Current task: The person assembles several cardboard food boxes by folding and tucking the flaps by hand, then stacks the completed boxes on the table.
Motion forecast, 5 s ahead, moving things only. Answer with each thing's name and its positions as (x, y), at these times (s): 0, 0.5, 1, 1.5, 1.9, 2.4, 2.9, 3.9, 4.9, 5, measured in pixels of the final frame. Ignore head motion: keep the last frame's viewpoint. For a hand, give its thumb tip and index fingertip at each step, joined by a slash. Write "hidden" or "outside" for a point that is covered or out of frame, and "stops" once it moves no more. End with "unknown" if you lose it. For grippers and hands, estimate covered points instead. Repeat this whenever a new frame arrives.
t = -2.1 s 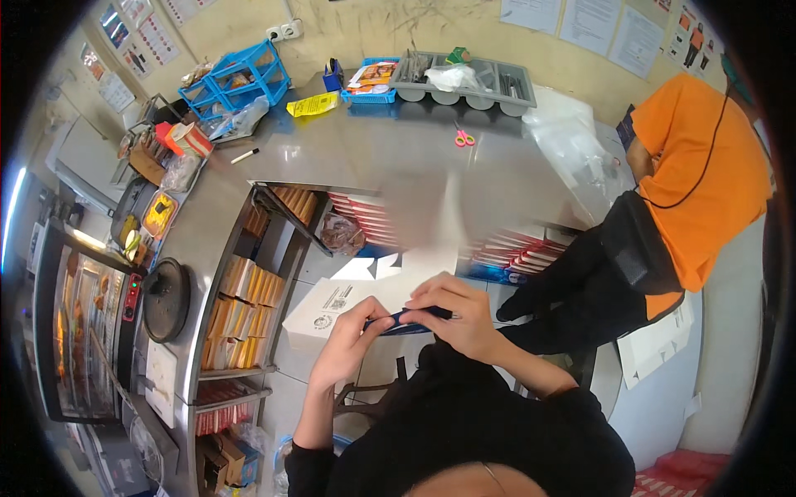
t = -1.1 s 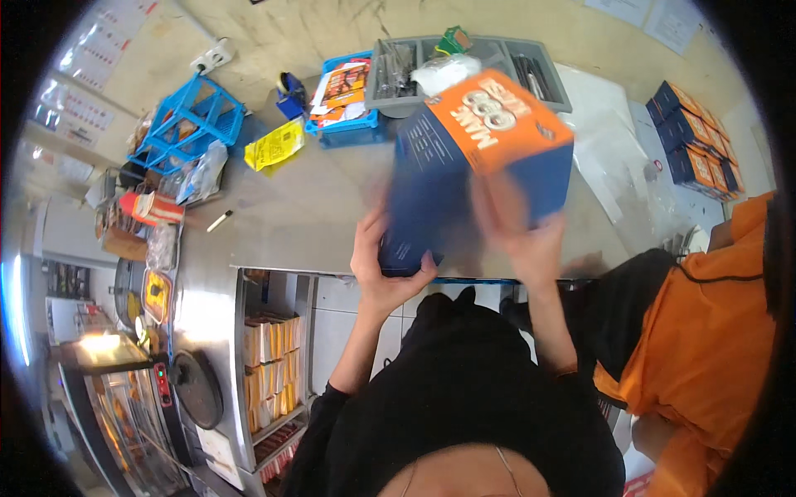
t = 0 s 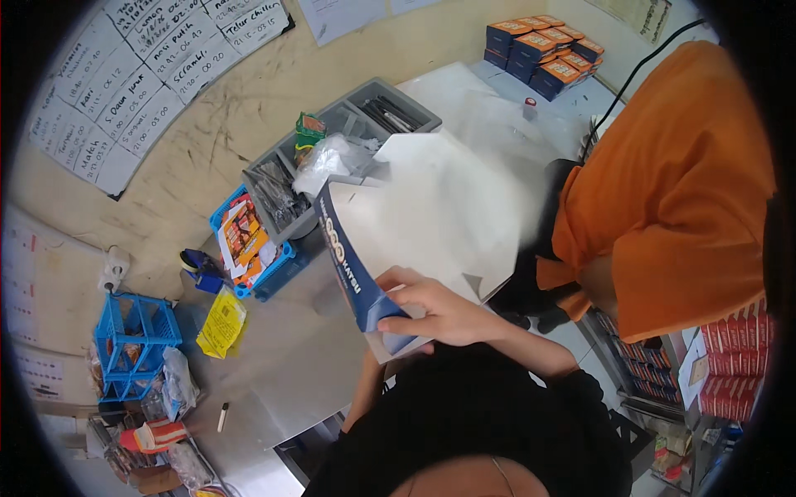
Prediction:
orange and navy cardboard food box: (417, 236) (399, 242) (361, 242) (370, 268) (387, 256) (390, 257) (373, 281) (399, 258) (402, 313) (404, 318)
left hand: (420, 321)/(355, 274) (375, 296)/(322, 294) (377, 302)/(339, 303) (396, 302)/(359, 277) (396, 312)/(378, 294) (387, 304)/(382, 293) (406, 322)/(375, 300) (412, 322)/(399, 298) (355, 331)/(360, 326) (357, 331)/(361, 326)
right hand: (386, 328)/(376, 318) (352, 335)/(343, 298) (386, 280)/(390, 265) (379, 276)/(360, 256) (407, 265)/(398, 243) (461, 265)/(469, 258) (392, 284)/(383, 272) (415, 259)/(426, 244) (439, 284)/(421, 274) (441, 287)/(424, 276)

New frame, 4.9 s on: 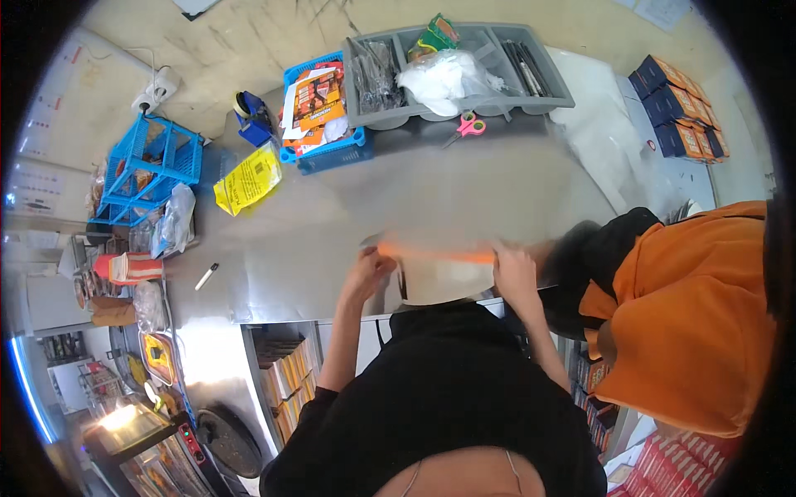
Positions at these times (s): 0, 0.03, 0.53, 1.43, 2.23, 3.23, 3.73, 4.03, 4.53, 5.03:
orange and navy cardboard food box: (442, 258) (440, 264) (446, 273) (440, 247) (454, 221) (435, 146) (391, 139) outside (753, 284) (733, 391)
left hand: (384, 249)/(390, 246) (385, 251)/(391, 246) (393, 269)/(374, 253) (392, 274)/(376, 239) (416, 260)/(416, 231) (385, 207)/(370, 166) (350, 191)/(340, 164) (411, 204)/(385, 164) (420, 245)/(415, 222) (479, 225)/(471, 190)
right hand: (496, 254)/(484, 235) (496, 259)/(485, 239) (488, 282)/(486, 256) (463, 244)/(463, 214) (508, 165)/(528, 101) (409, 239)/(436, 150) (372, 233)/(374, 155) (556, 96)/(580, 71) (754, 278)/(756, 279) (693, 377)/(707, 375)

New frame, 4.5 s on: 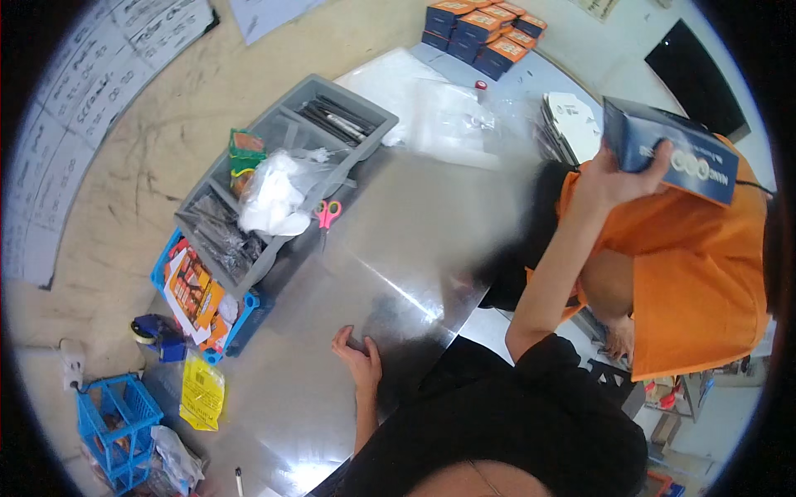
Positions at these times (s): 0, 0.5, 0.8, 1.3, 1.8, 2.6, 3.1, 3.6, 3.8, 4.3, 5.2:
orange and navy cardboard food box: (672, 152) (710, 219) (599, 202) (571, 41) (524, 26) (537, 31) stops
orange and navy cardboard food box: (575, 122) (575, 122) (575, 122) (575, 122) (575, 122) (600, 150) (612, 157) (630, 122) (639, 110) (650, 125) (623, 112)
left hand: (367, 340)/(349, 328) (399, 291)/(369, 271) (535, 247)/(552, 211) (557, 62)/(552, 41) (517, 47)/(515, 31) (585, 182)/(583, 181) (596, 174)/(593, 176) (624, 146)/(618, 128) (616, 149)/(609, 130) (623, 138)/(627, 114) (601, 108)/(585, 89)
right hand: (669, 147)/(668, 135) (665, 245)/(675, 226) (580, 256)/(579, 209) (606, 181)/(609, 166) (563, 198)/(570, 179) (602, 209)/(598, 202) (617, 196)/(620, 196) (614, 157)/(618, 155) (617, 153)/(626, 140) (623, 149)/(629, 147) (608, 159)/(609, 151)

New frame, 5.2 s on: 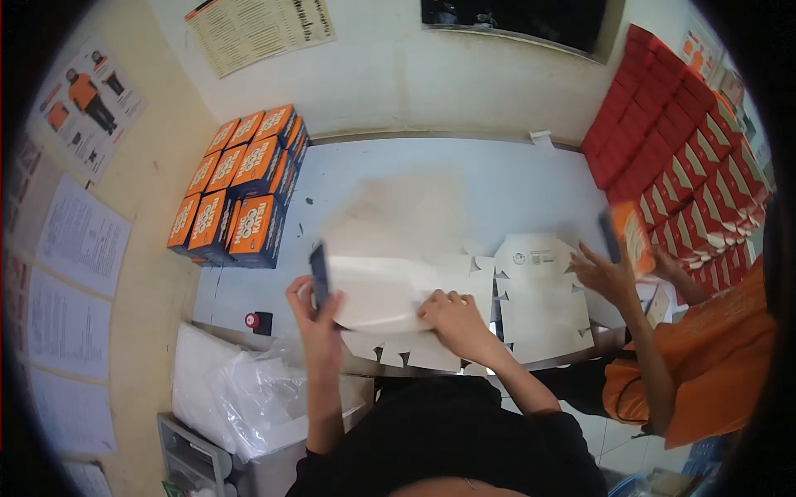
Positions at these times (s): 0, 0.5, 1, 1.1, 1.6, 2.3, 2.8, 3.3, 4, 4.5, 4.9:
orange and navy cardboard food box: (379, 267) (387, 299) (352, 300) (347, 298) (368, 316) (373, 309) (390, 308) (390, 316) (398, 313) (410, 291) (409, 292)
left hand: (342, 299)/(307, 277) (414, 338)/(366, 297) (366, 335)/(334, 325) (367, 337)/(328, 328) (384, 352)/(367, 321) (372, 343)/(354, 321) (396, 372)/(386, 358) (318, 297)/(334, 286) (347, 315)/(337, 300) (378, 334)/(372, 308) (380, 322)/(382, 303)
right hand: (417, 340)/(418, 312) (393, 333)/(390, 316) (374, 325)/(381, 302) (368, 332)/(372, 295) (392, 321)/(384, 309) (422, 287)/(423, 284) (401, 323)/(413, 319) (425, 294)/(432, 296) (428, 306)/(425, 288) (443, 323)/(439, 295) (444, 309)/(440, 283)

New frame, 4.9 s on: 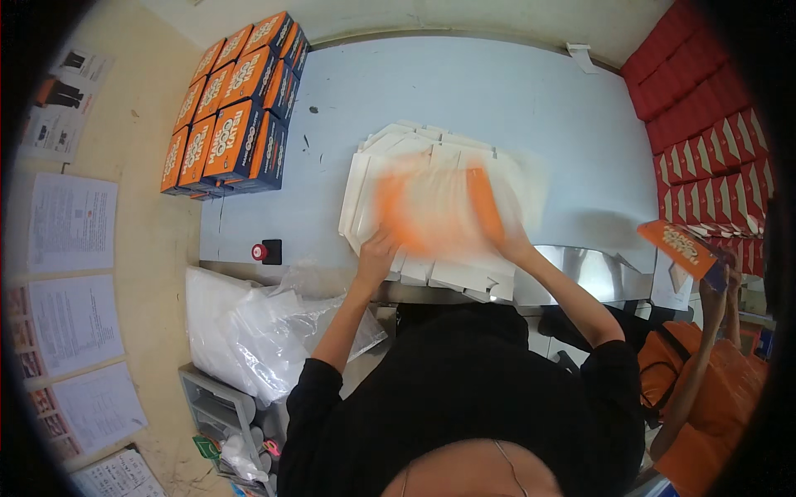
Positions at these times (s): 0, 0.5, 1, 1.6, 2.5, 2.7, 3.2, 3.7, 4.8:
orange and navy cardboard food box: (438, 211) (429, 201) (418, 199) (359, 155) (207, 55) stops
orange and navy cardboard food box: (442, 258) (442, 258) (442, 258) (442, 258) (442, 258) (442, 258) (442, 258) (442, 258) (438, 201)
left hand: (402, 241)/(404, 221) (402, 238)/(392, 211) (389, 231)/(379, 208) (360, 197)/(344, 182) (209, 64)/(183, 75) (209, 62)/(189, 70) (210, 53)/(189, 60) (303, 43)/(304, 35) (459, 238)/(454, 237)
right hand: (476, 230)/(474, 202) (470, 212)/(464, 194) (453, 213)/(453, 202) (398, 154)/(356, 135) (475, 229)/(470, 205) (479, 268)/(478, 250) (481, 273)/(477, 260) (497, 283)/(491, 268) (490, 261)/(497, 258)

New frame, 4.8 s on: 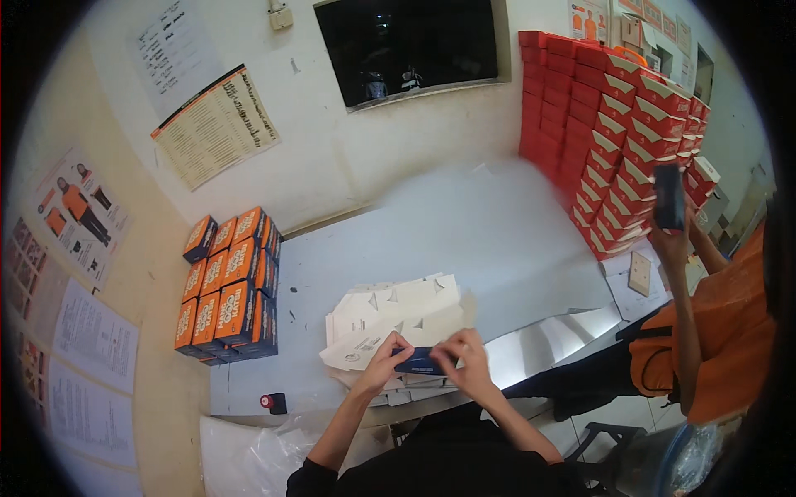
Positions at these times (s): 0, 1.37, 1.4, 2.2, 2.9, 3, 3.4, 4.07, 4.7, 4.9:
orange and navy cardboard food box: (400, 335) (423, 338) (424, 338) (450, 342) (404, 309) (402, 311) (403, 348) (390, 355) stops
left hand: (413, 348)/(410, 349) (387, 374)/(361, 344) (388, 374)/(362, 344) (406, 365)/(365, 332) (414, 362)/(366, 330) (409, 357)/(362, 329) (394, 359)/(363, 337) (400, 372)/(366, 341) (383, 384)/(364, 362) (394, 389)/(371, 361)
right hand: (437, 353)/(439, 348) (414, 343)/(415, 329) (416, 342)/(416, 329) (419, 358)/(421, 346) (391, 364)/(383, 349) (389, 365)/(380, 349) (394, 332)/(398, 314) (387, 345)/(377, 323) (390, 337)/(396, 332) (388, 345)/(387, 345)

